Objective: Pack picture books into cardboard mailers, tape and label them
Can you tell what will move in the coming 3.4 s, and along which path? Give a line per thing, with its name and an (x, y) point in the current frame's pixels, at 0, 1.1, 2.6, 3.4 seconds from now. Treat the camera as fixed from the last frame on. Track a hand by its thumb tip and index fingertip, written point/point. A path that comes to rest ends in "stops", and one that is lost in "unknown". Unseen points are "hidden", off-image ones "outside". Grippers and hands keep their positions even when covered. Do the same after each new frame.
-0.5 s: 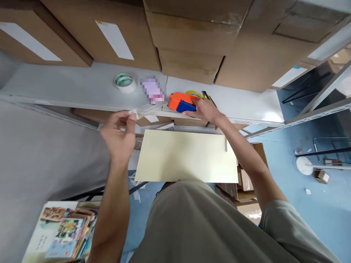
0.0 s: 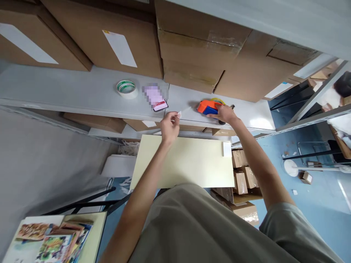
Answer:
orange and blue tape dispenser with yellow tape: (211, 107) (215, 109) hidden (127, 234)
stack of picture books with colorful blue cover: (59, 245) (59, 245) (59, 245) (56, 260)
left hand: (177, 114)/(177, 115) (155, 157)/(153, 155) outside outside
right hand: (206, 115)/(213, 112) (198, 120)/(200, 107) outside (50, 251)/(60, 244)

